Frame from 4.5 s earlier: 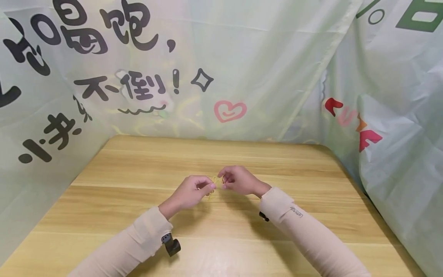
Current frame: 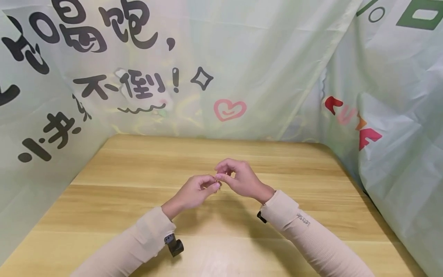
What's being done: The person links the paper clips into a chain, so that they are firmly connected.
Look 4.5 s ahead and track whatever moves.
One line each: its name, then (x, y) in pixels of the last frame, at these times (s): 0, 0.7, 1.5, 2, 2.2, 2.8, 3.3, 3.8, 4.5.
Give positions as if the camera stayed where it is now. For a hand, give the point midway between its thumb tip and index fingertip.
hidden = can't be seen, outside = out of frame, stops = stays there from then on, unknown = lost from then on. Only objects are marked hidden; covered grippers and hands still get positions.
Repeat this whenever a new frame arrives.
yellow paper clip chain: (216, 187) (206, 194) (207, 193) (209, 194) (208, 194) (207, 195) (208, 195) (207, 196) (207, 202)
left hand: (223, 187) (215, 188) (214, 187) (217, 189) (215, 189) (215, 189) (216, 189) (215, 190) (215, 195)
right hand: (219, 175) (218, 171) (222, 188) (221, 188) (221, 189) (222, 185) (223, 180) stops

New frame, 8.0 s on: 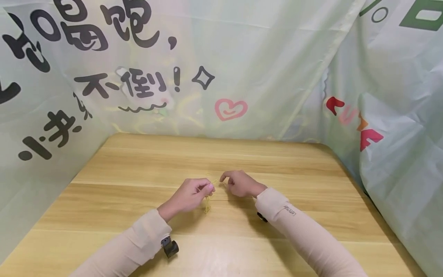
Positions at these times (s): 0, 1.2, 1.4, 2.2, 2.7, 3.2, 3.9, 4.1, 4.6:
right hand: (228, 186) (223, 183) (222, 182) (221, 181) (217, 180) (215, 196) (221, 201) stops

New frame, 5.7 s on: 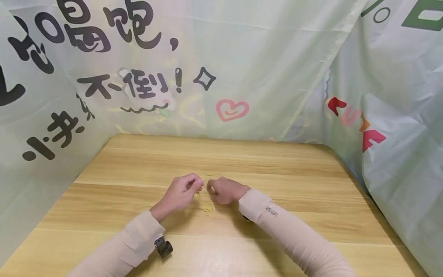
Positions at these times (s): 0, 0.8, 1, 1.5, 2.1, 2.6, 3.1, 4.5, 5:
left hand: (206, 185) (204, 184) (207, 185) (208, 186) (216, 191) (217, 192) (215, 191) (218, 191) (211, 190)
right hand: (213, 194) (223, 195) (233, 192) (223, 188) (222, 182) (221, 182) (224, 181) (221, 178) (216, 177)

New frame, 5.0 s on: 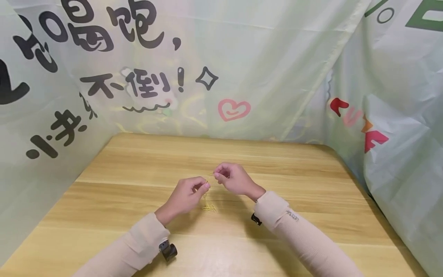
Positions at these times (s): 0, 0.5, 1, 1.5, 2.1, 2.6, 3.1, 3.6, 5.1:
left hand: (212, 189) (212, 189) (204, 184) (206, 182) (210, 184) (215, 186) (215, 191) (219, 191) (207, 189)
right hand: (218, 177) (215, 177) (230, 185) (233, 188) (222, 183) (226, 184) (224, 181) (224, 182) (213, 174)

